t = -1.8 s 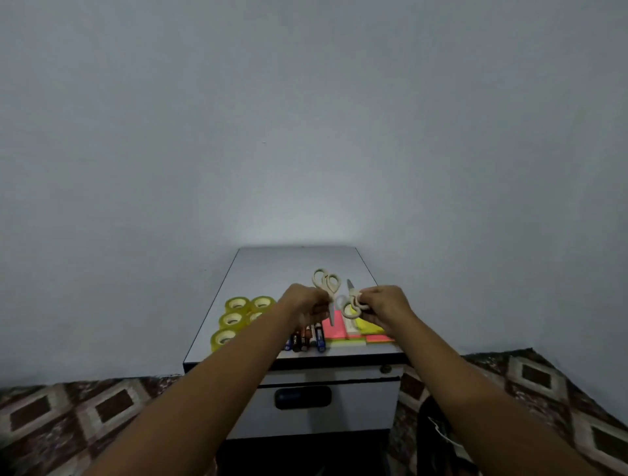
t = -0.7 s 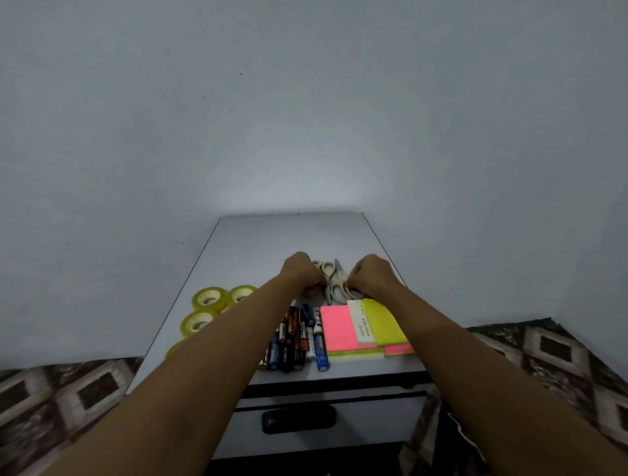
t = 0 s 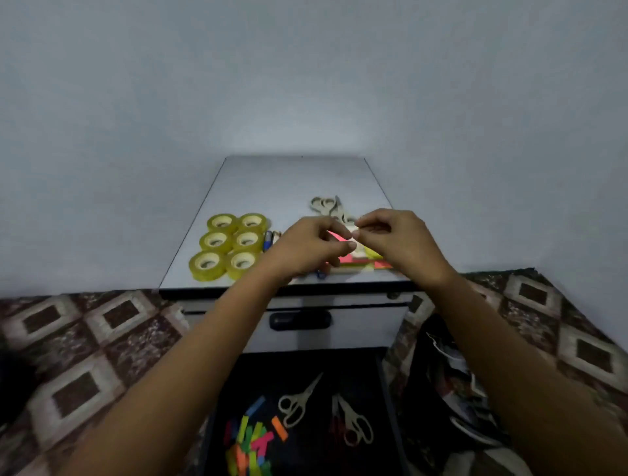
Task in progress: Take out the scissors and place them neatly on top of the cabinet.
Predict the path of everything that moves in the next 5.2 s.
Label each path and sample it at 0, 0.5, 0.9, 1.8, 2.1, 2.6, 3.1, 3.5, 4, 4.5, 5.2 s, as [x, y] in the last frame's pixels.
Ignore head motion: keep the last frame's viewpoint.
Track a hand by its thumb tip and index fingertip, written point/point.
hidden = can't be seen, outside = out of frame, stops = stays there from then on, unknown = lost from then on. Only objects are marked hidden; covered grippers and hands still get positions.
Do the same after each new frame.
cream-handled scissors: [301, 399] [301, 399] [304, 405] [314, 415] [318, 428] [334, 326] [314, 198] [302, 213] [310, 219] stops
cream-handled scissors: [352, 419] [352, 419] [347, 418] [345, 415] [354, 423] [376, 316] [373, 200] [372, 210] [363, 219] stops
left hand: [355, 243]/[352, 241] [315, 433]/[313, 430] [298, 416]/[296, 404] [306, 414]/[306, 418] [306, 436]/[310, 428] [318, 336]/[323, 333] [308, 202]/[307, 206] [293, 215]/[291, 215] [303, 220]/[296, 219] [316, 207]/[318, 208] [311, 430]/[313, 431]
right hand: [354, 231]/[354, 223] [350, 434]/[352, 432] [353, 430]/[347, 422] [354, 416]/[354, 428] [358, 431]/[353, 425] [381, 327]/[369, 318] [373, 200]/[371, 196] [375, 211]/[374, 208] [374, 215]/[374, 215] [365, 204]/[366, 199] [340, 427]/[341, 423]

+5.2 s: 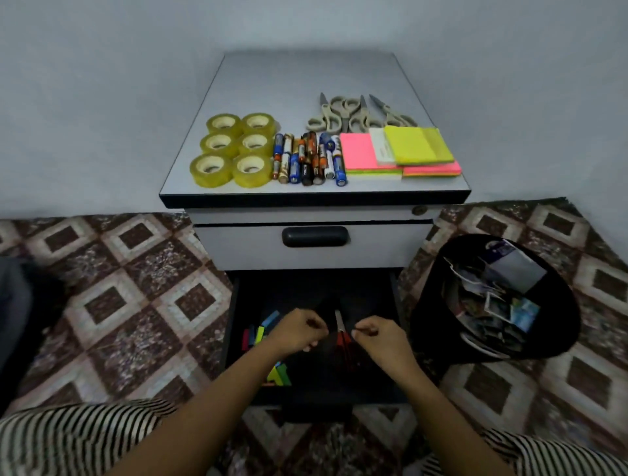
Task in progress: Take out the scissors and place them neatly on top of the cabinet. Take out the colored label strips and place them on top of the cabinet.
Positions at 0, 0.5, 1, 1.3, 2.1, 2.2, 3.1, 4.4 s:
red-handled scissors: [342, 336] [344, 338] [340, 342] [342, 356] [331, 138] [330, 119] [315, 115] [307, 114]
left hand: [324, 332]/[327, 333] [337, 348]/[338, 356] [330, 347]/[336, 349] [338, 370]/[336, 367] [326, 159]/[319, 153] [319, 130]/[317, 129] [299, 101]/[298, 108] [286, 339]/[290, 338]
right hand: [353, 330]/[354, 327] [361, 348]/[361, 351] [355, 344]/[348, 346] [355, 350]/[352, 355] [356, 136]/[351, 131] [351, 114]/[345, 112] [331, 103]/[330, 113] [306, 350]/[305, 351]

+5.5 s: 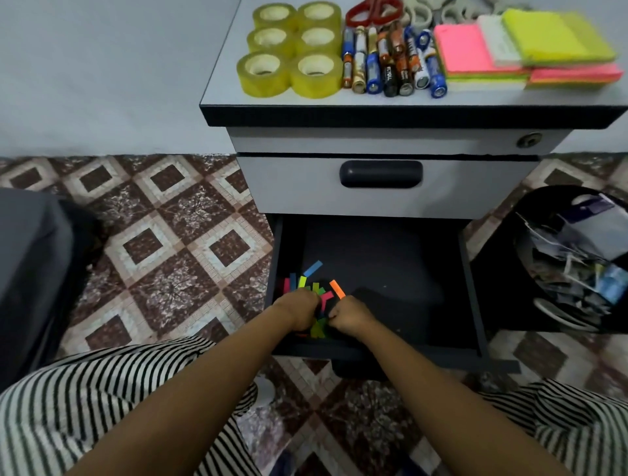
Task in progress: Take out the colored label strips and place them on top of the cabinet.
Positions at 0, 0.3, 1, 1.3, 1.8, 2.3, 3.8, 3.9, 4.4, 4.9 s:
yellow and orange label strips: hidden hidden hidden hidden [338, 288] [352, 283] [344, 285] [345, 284] [345, 285] [375, 273]
green and pink label strips: [325, 296] [325, 296] [325, 296] [325, 296] hidden hidden hidden hidden hidden [354, 281]
left hand: [312, 312]/[313, 309] [316, 320]/[315, 319] [318, 324]/[318, 323] [316, 325]/[315, 324] [336, 291]/[336, 294] [334, 286]/[334, 288] [335, 308]/[338, 288] [336, 308]/[337, 287] [332, 308]/[336, 295] [360, 269]/[364, 270]
right hand: [334, 321]/[337, 328] [331, 328]/[330, 330] [331, 325]/[330, 325] [330, 327]/[329, 331] [342, 293]/[337, 293] [356, 284]/[354, 281] [350, 290]/[344, 297] [351, 291]/[345, 294] [350, 292]/[344, 291] [374, 281]/[375, 280]

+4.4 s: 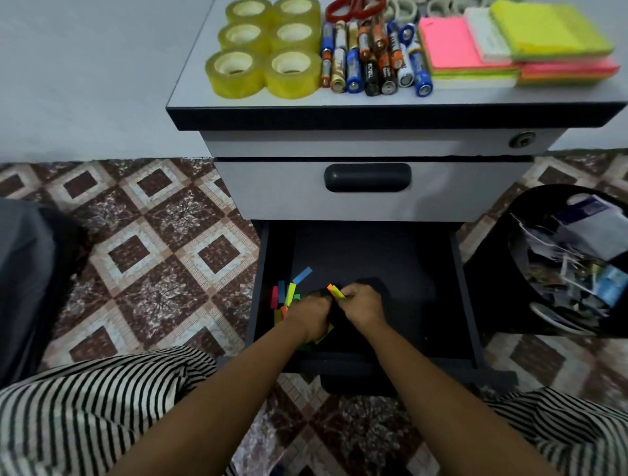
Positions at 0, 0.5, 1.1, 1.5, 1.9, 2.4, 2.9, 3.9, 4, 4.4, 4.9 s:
yellow and orange label strips: [336, 292] [365, 280] [432, 140] outside [460, 18] outside [293, 35] [298, 46] stops
green and pink label strips: hidden [343, 290] [399, 150] [380, 38] [425, 36] outside [274, 49] [269, 45] stops
left hand: [323, 317]/[327, 302] [349, 277]/[352, 278] [394, 126]/[411, 121] [372, 4]/[374, 1] [426, 5]/[426, 6] outside [270, 22]/[271, 20] [320, 188]/[325, 192] [328, 243]/[329, 241] [305, 308]/[307, 302] [303, 311]/[306, 289]
right hand: [341, 299]/[335, 298] [364, 288]/[365, 289] [435, 146]/[414, 147] [435, 15]/outside [462, 26]/[471, 27] outside [295, 38]/[305, 40] [323, 131]/[320, 141] [329, 199]/[327, 210] [321, 317]/[323, 312] [319, 313]/[317, 306]

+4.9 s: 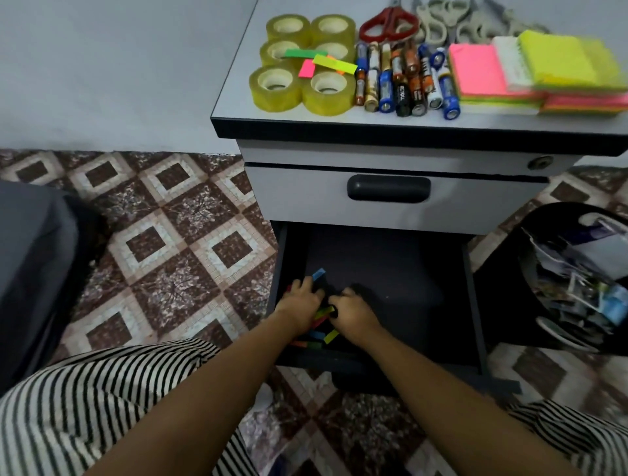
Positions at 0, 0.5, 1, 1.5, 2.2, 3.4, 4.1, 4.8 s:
yellow and green label strips: hidden hidden [336, 316] [358, 301] [359, 288] [377, 78] [331, 63] [333, 76]
pink and yellow label strips: hidden hidden hidden hidden [347, 292] [320, 87] [313, 57] [306, 67]
left hand: [315, 310]/[318, 289] [322, 315]/[319, 303] [329, 314]/[328, 316] [336, 330]/[328, 319] [350, 293]/[349, 292] [313, 86]/[329, 91] [311, 48]/[309, 48] [309, 39]/[294, 26]
right hand: [330, 314]/[328, 307] [335, 310]/[329, 315] [340, 319]/[339, 318] [363, 312]/[364, 310] [357, 302]/[357, 297] [382, 89]/[373, 100] [341, 66]/[340, 70] [349, 45]/[346, 52]

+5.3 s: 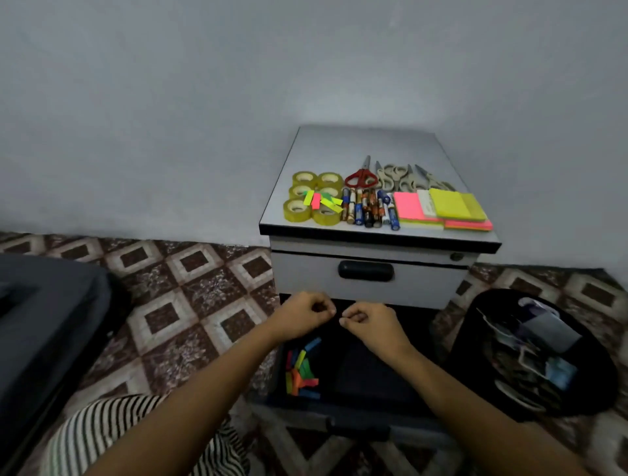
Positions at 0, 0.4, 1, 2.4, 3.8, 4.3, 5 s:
red, green and blue label strips: hidden hidden hidden hidden hidden [316, 382] [315, 361]
left hand: [334, 309]/[334, 312] [312, 369]/[316, 368] [309, 366]/[314, 359] [302, 381]/[304, 381] [314, 393]/[306, 395] [315, 380]/[312, 382] [323, 355]/[319, 356]
right hand: [340, 319]/[341, 318] [328, 383]/[329, 380] [318, 384]/[323, 388] [319, 386]/[321, 396] [315, 395]/[321, 400] [314, 396]/[321, 404] [313, 398]/[318, 394]

